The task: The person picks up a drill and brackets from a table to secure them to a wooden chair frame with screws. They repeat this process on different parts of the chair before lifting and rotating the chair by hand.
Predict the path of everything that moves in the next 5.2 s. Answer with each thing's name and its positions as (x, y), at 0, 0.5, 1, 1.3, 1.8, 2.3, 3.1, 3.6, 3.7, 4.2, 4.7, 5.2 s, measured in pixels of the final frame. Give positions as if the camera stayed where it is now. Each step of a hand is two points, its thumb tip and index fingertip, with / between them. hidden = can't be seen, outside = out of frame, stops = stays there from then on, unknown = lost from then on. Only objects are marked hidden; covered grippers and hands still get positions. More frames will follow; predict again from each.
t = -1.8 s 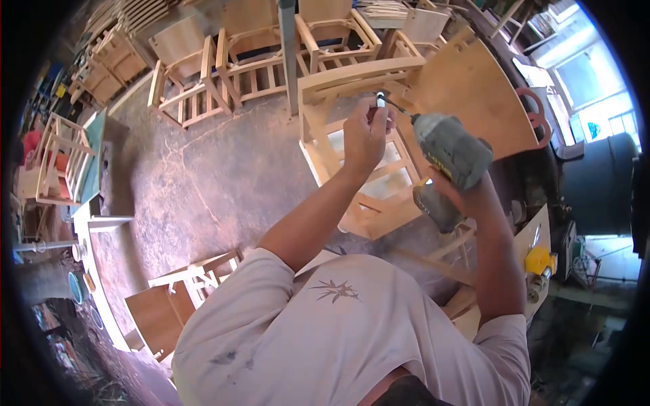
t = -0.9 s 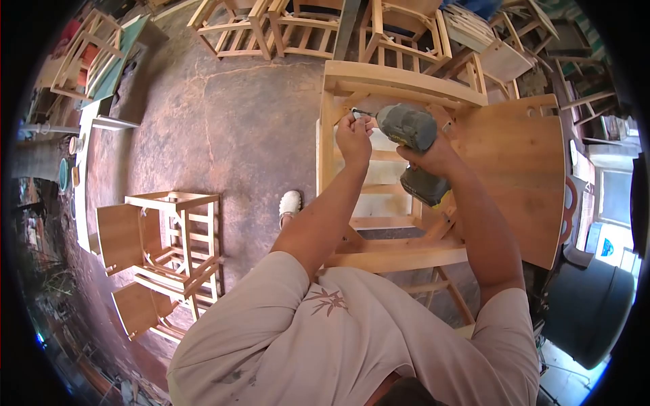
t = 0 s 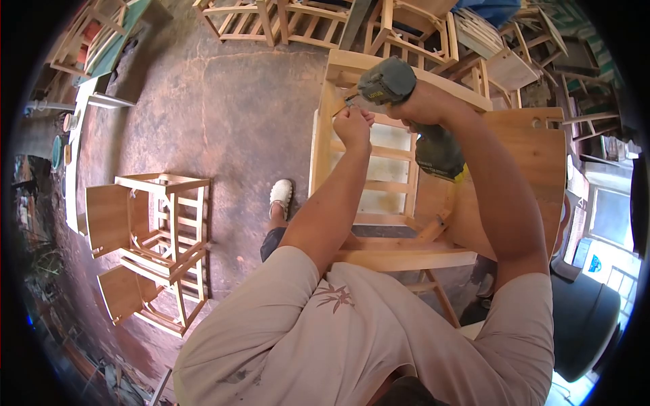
gray cordless impact driver: (404, 99) (402, 95) (401, 96) (397, 95) (394, 94) (413, 97) (478, 287) (406, 384) (397, 388) (382, 402) outside (384, 405)
left hand: (355, 103)/(363, 111) (357, 102)/(362, 112) (357, 104)/(362, 111) (355, 103)/(360, 111) (354, 103)/(360, 112) (343, 127)/(342, 122) (341, 121)/(345, 108) (448, 238)/(461, 230) (467, 303)/(478, 299) (475, 368)/(476, 366) (472, 355)/(472, 352) (473, 355)/(472, 354)
right hand: (393, 113)/(403, 119) (392, 108)/(398, 110) (391, 110)/(397, 113) (391, 109)/(396, 113) (381, 108)/(388, 109) (395, 107)/(402, 110) (459, 275)/(470, 262) (394, 377)/(409, 372) (389, 380)/(402, 378) (381, 396)/(390, 393) (387, 405)/(394, 401) (386, 396)/(395, 396)

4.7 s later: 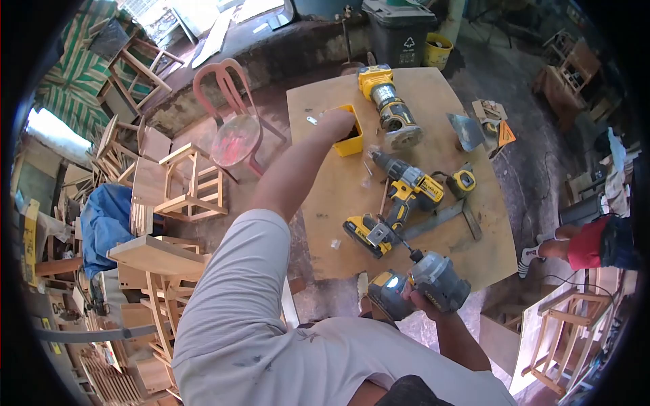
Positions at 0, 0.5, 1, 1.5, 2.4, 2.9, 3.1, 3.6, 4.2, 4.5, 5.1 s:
gray cordless impact driver: (431, 284) (432, 280) (437, 273) (413, 290) (411, 293) (413, 295) (415, 295) (418, 293) (415, 288) (369, 315) (252, 387)
small flat metal bracket: hidden hidden (329, 145) (329, 145) (329, 145) (329, 145) (329, 145) (318, 175) (298, 232) (220, 300) (170, 377)
small black screw: hidden hidden (358, 186) (357, 217) (355, 234) (350, 221) (350, 220) (349, 217) (348, 214) (279, 258) (194, 349)
left hand: (348, 125)/(348, 124) (346, 124)/(349, 122) (350, 186)/(348, 175) (352, 216)/(356, 202) (343, 223)/(356, 224) (337, 187)/(352, 186) (324, 152)/(322, 144) (330, 147)/(329, 145) (299, 233)/(295, 231) (228, 298)/(224, 293) (176, 374)/(173, 368)
right hand: (407, 298)/(408, 278) (405, 288)/(407, 270) (411, 283)/(411, 274) (398, 280)/(391, 269) (396, 286)/(391, 276) (398, 291)/(396, 273) (399, 285)/(393, 274) (403, 280)/(397, 273) (389, 300)/(389, 280) (349, 326)/(341, 308) (246, 385)/(238, 379)

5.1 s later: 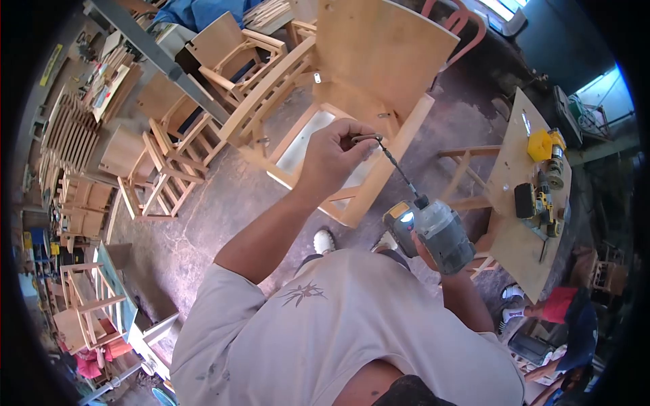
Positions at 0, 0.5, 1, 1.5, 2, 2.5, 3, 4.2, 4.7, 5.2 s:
gray cordless impact driver: (436, 234) (418, 215) (338, 182) (325, 185) (319, 182) (317, 183) (325, 180) (325, 183) (329, 189) (375, 240)
small flat metal bracket: (366, 137) (345, 168) (330, 181) hidden hidden hidden hidden (329, 186) (329, 179) (333, 183)
small black screw: (380, 142) (353, 173) hidden hidden hidden hidden hidden hidden hidden hidden
left hand: (373, 143)/(372, 133) (349, 169)/(349, 169) (340, 186)/(339, 187) (345, 191)/(344, 192) (348, 196)/(347, 195) (344, 192)/(341, 190) (337, 188)/(339, 187) (334, 191)/(335, 189) (336, 191)/(337, 187) (332, 192)/(337, 194)
right hand: (416, 229)/(415, 215) (407, 226)/(407, 202) (353, 207)/(362, 204) (345, 210)/(352, 210) (340, 205)/(348, 213) (338, 206)/(346, 213) (343, 207)/(351, 213) (341, 213)/(348, 205) (340, 220)/(355, 208) (372, 264)/(388, 250)

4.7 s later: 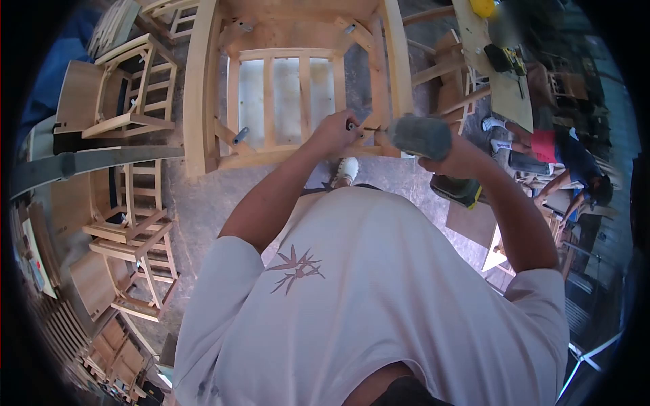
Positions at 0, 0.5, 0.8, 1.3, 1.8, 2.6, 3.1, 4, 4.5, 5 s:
gray cordless impact driver: (431, 148) (474, 169) (497, 164) (516, 139) (560, 90) (502, 20) (504, 20) (513, 27) stops
wooden armchair frame: (292, 59) (292, 59) (292, 59) (292, 59) (292, 59) (292, 59) (292, 59) (290, 41) stops
left hand: (358, 133)/(353, 127) (359, 137)/(358, 135) (368, 137)/(349, 133) (363, 135)/(348, 136) (361, 134)/(346, 134) (353, 138)/(335, 127) (361, 135)/(345, 128) (268, 142)/(234, 142) (266, 149)/(242, 144) (268, 147)/(237, 143)
right hand: (422, 164)/(419, 143) (460, 183)/(462, 163) (484, 176)/(484, 163) (502, 147)/(505, 135) (553, 86)/(551, 74) (501, 19)/(498, 15) (501, 19)/(497, 17) (437, 74)/(442, 48) (376, 85)/(372, 71) (376, 84)/(373, 72)

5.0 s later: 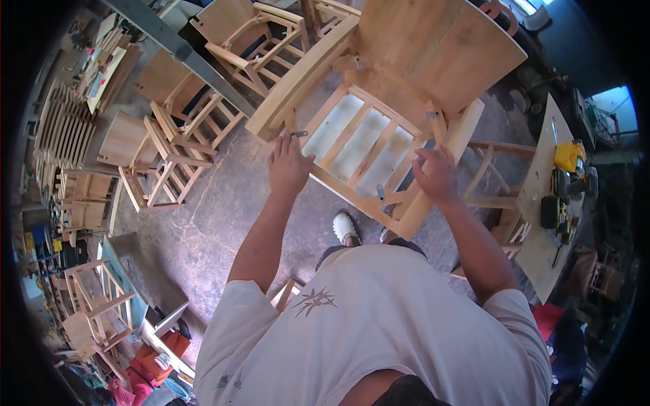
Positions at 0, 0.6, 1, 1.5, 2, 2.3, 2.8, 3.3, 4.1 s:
wooden armchair frame: (386, 99) (394, 100) (394, 104) (394, 101) (398, 97) (390, 96) (393, 98) (397, 95) (398, 85)
left hand: (311, 157)/(294, 137) (313, 160)/(293, 136) (311, 163)/(295, 140) (387, 203)/(376, 192) (384, 200)/(373, 192) (382, 197)/(372, 190) (374, 195)/(372, 188) (312, 90)/(307, 70) (327, 64)/(323, 69)
right hand: (417, 164)/(420, 153) (420, 163)/(422, 154) (418, 164)/(420, 156) (420, 163)/(421, 155) (421, 164)/(422, 156) (418, 163)/(419, 155) (419, 167)/(420, 158) (430, 156)/(444, 141) (445, 149)/(446, 149)

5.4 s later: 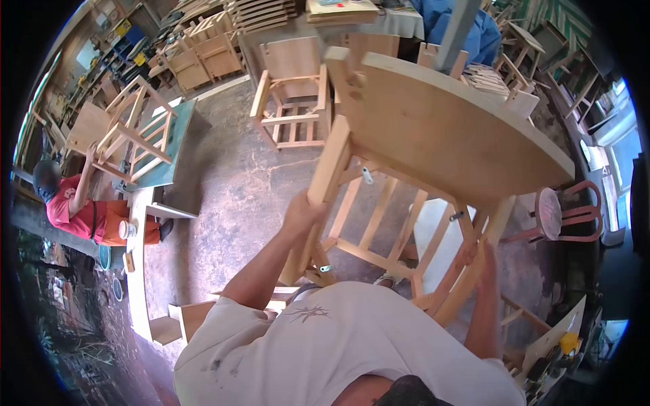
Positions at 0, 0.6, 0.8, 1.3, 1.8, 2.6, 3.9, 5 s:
wooden armchair frame: (406, 193) (278, 155) (279, 152) (280, 154) (282, 151) (290, 143) (290, 143) hidden
left hand: (327, 206)/(322, 197) (230, 176)/(228, 176) (238, 163)/(237, 164) (249, 159)/(247, 163) (252, 168)/(246, 163) (263, 173)/(263, 173) (396, 155)/(395, 153) (447, 120)/(444, 119)
right hand: (488, 241)/(479, 237) (330, 146)/(336, 144) (322, 143)/(327, 142) (315, 142)/(320, 141) (315, 145)/(327, 142) (332, 305)/(341, 314) (410, 293)/(413, 299) (466, 199)/(466, 208)

